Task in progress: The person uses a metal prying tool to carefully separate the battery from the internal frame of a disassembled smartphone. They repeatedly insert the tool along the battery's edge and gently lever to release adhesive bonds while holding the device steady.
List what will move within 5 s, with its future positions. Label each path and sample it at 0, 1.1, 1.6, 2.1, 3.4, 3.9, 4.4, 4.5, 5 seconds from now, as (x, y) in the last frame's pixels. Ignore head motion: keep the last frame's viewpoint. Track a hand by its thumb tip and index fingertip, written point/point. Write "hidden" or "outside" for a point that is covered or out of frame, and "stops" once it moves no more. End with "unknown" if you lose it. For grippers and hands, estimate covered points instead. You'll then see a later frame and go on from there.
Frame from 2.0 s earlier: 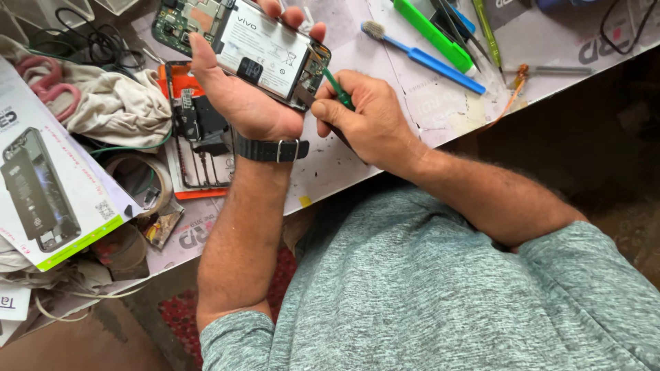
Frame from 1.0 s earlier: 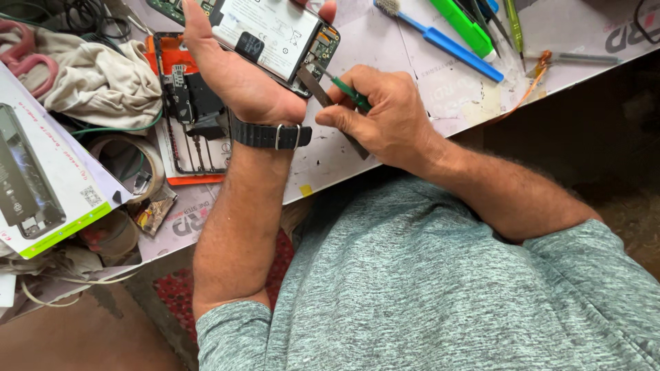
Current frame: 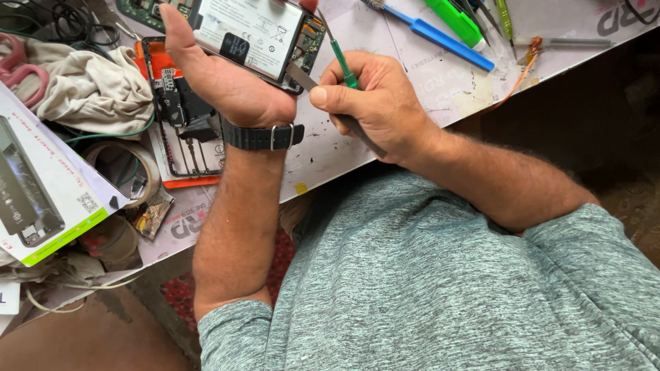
opened Vivo smartphone: (229, 25) (216, 19) (217, 18) (222, 20) (203, 16) (187, 10) outside outside outside
flat metal prying strip: (340, 114) (328, 115) (334, 103) (309, 80) (298, 79) (314, 69) (342, 47) (340, 37) (340, 40)
green-handled tester screwdriver: (341, 62) (328, 55) (359, 11) (321, 96) (309, 93) (306, 87) (332, 70) (329, 64) (345, 55)
left hand: (161, 11)/outside (153, 14)/outside (148, 13)/outside (149, 22)/outside (138, 8)/outside (147, 20)/outside outside outside outside
right hand: (317, 92)/(324, 96) (303, 89)/(310, 93) (357, 39)/(354, 35) (332, 110)/(338, 96) (317, 112)/(325, 97) (315, 108)/(318, 88) (337, 83)/(340, 66) (338, 81)/(338, 64) (354, 76)/(348, 61)

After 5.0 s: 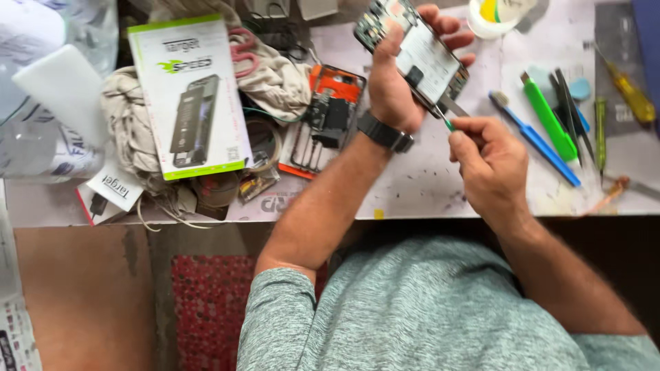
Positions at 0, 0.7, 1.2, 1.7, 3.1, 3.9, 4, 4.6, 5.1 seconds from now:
opened Vivo smartphone: (412, 52) (397, 73) (390, 76) (395, 72) (375, 59) (369, 68) stops
flat metal prying strip: (457, 109) (469, 133) (465, 129) (467, 126) (445, 113) (448, 115) (444, 115) (456, 116) (455, 117)
green-handled tester screwdriver: (449, 124) (446, 134) (448, 128) (453, 124) hidden (544, 144) stops
dark metal tweezers: (575, 113) (575, 113) (575, 113) (575, 113) (575, 113) (619, 138) (626, 142) (434, 126) (435, 125)
left hand: (392, 28)/(432, 22) (363, 51)/(415, 44) (369, 52)/(407, 57) (370, 50)/(410, 62) (349, 45)/(377, 28) (338, 53)/(376, 32) (337, 56)/(372, 35) (344, 55)/(369, 37) (347, 58)/(364, 39)
right hand: (455, 137)/(453, 126) (441, 151)/(440, 142) (441, 153)/(444, 143) (438, 143)/(443, 134) (480, 175)/(480, 164) unknown

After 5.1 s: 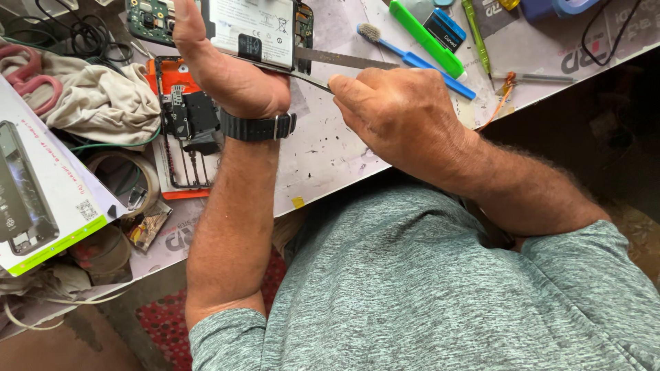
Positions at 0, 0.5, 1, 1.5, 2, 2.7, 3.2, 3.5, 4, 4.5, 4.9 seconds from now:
opened Vivo smartphone: (222, 27) (223, 28) (229, 26) (243, 29) (251, 35) (261, 43) (231, 34) stops
flat metal prying strip: (346, 60) (344, 61) (343, 64) (335, 71) (336, 75) (336, 80) (325, 71) (324, 68) (325, 66) stops
dark metal tweezers: (318, 82) (320, 81) (324, 78) (341, 85) (358, 120) (333, 95) (318, 88) (314, 82) (311, 81) stops
left hand: (186, 24)/outside (184, 23)/outside (189, 22)/outside (213, 27)/outside unknown
right hand: (337, 103)/(337, 85) (342, 100)/(338, 79) (342, 99)/(341, 79) (350, 103)/(351, 83) (340, 104)/(341, 113) (345, 100)/(345, 109) (331, 92)/(330, 98) (324, 89)/(333, 90) (317, 87)/(335, 91) (318, 87)/(322, 91) (318, 85)/(324, 91)

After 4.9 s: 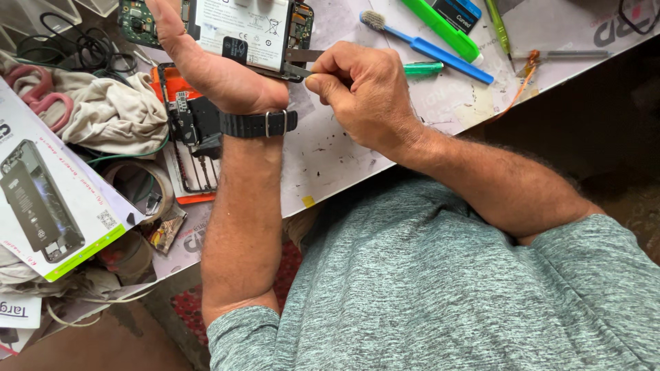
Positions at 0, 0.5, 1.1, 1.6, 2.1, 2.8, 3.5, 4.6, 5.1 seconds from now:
opened Vivo smartphone: (219, 27) (212, 26) (208, 23) (210, 27) (205, 28) outside outside outside outside
flat metal prying strip: (307, 56) (327, 53) (297, 79) stops
dark metal tweezers: (300, 71) (295, 72) (295, 74) (294, 73) (287, 74) (284, 62) (281, 57) (281, 61) (277, 62)
left hand: (156, 12)/outside (148, 16)/outside (149, 19)/outside (152, 26)/outside (144, 27)/outside outside outside outside outside
right hand: (311, 77)/(317, 82) (303, 77)/(312, 77) (308, 81)/(309, 79) (305, 78)/(311, 82) (299, 79)/(309, 74) (301, 68)/(306, 68) (295, 66)/(300, 73) (288, 57)/(303, 78) (287, 70)/(296, 80)

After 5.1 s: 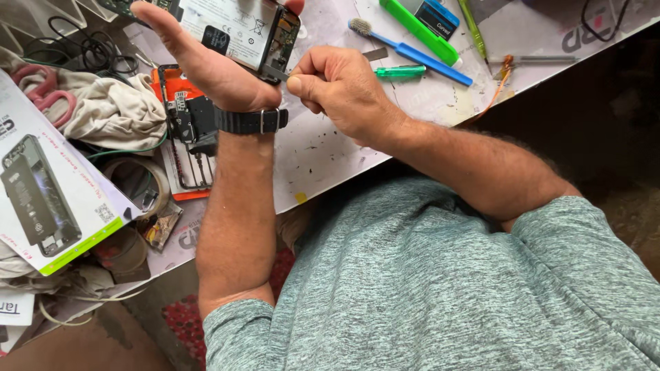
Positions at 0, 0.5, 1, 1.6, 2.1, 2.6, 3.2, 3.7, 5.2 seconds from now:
opened Vivo smartphone: (211, 21) (206, 33) (205, 35) (222, 31) (227, 33) (228, 33) (225, 31) (222, 28) (216, 33)
dark metal tweezers: (279, 75) (281, 81) (277, 70) (280, 63) (280, 66) (278, 67) (277, 63) (272, 61) (296, 79)
left hand: (133, 11)/outside (150, 33)/outside (182, 23)/(219, 2) (189, 25)/(251, 14) (188, 27)/(252, 18) (193, 33)/(252, 24) (190, 29)/(251, 17) (183, 26)/(243, 11) (221, 38)/(258, 11)
right hand: (289, 82)/(296, 91) (292, 85)/(298, 91) (291, 78)/(287, 61) (291, 63)/(303, 58) (291, 63)/(305, 67) (292, 61)/(301, 65) (292, 61)/(300, 64) (287, 58)/(296, 62) (299, 89)/(322, 83)

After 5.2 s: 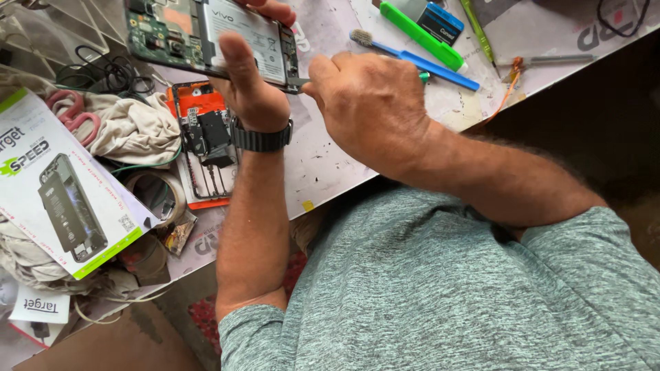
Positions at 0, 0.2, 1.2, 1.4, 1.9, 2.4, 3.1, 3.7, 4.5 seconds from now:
opened Vivo smartphone: (211, 39) (218, 41) (203, 37) (206, 38) (209, 40) (216, 38) (216, 40) (236, 49) (211, 50)
dark metal tweezers: (298, 81) (308, 84) (295, 56) (299, 49) (302, 53) (303, 54) (288, 86) (297, 93) (327, 89)
left hand: (216, 45)/(254, 11) (211, 49)/(266, 13) (163, 32)/(236, 4) (180, 42)/(247, 6) (201, 48)/(260, 6) (216, 46)/(266, 10) (172, 50)/(259, 16) (215, 60)/(286, 35) (172, 53)/(171, 6)
right hand: (303, 92)/(326, 84) (313, 95)/(339, 89) (309, 65)/(332, 67) (313, 52)/(337, 55) (315, 58)/(340, 54) (315, 50)/(336, 44) (298, 94)/(329, 86) (315, 95)/(329, 88) (333, 102)/(355, 97)

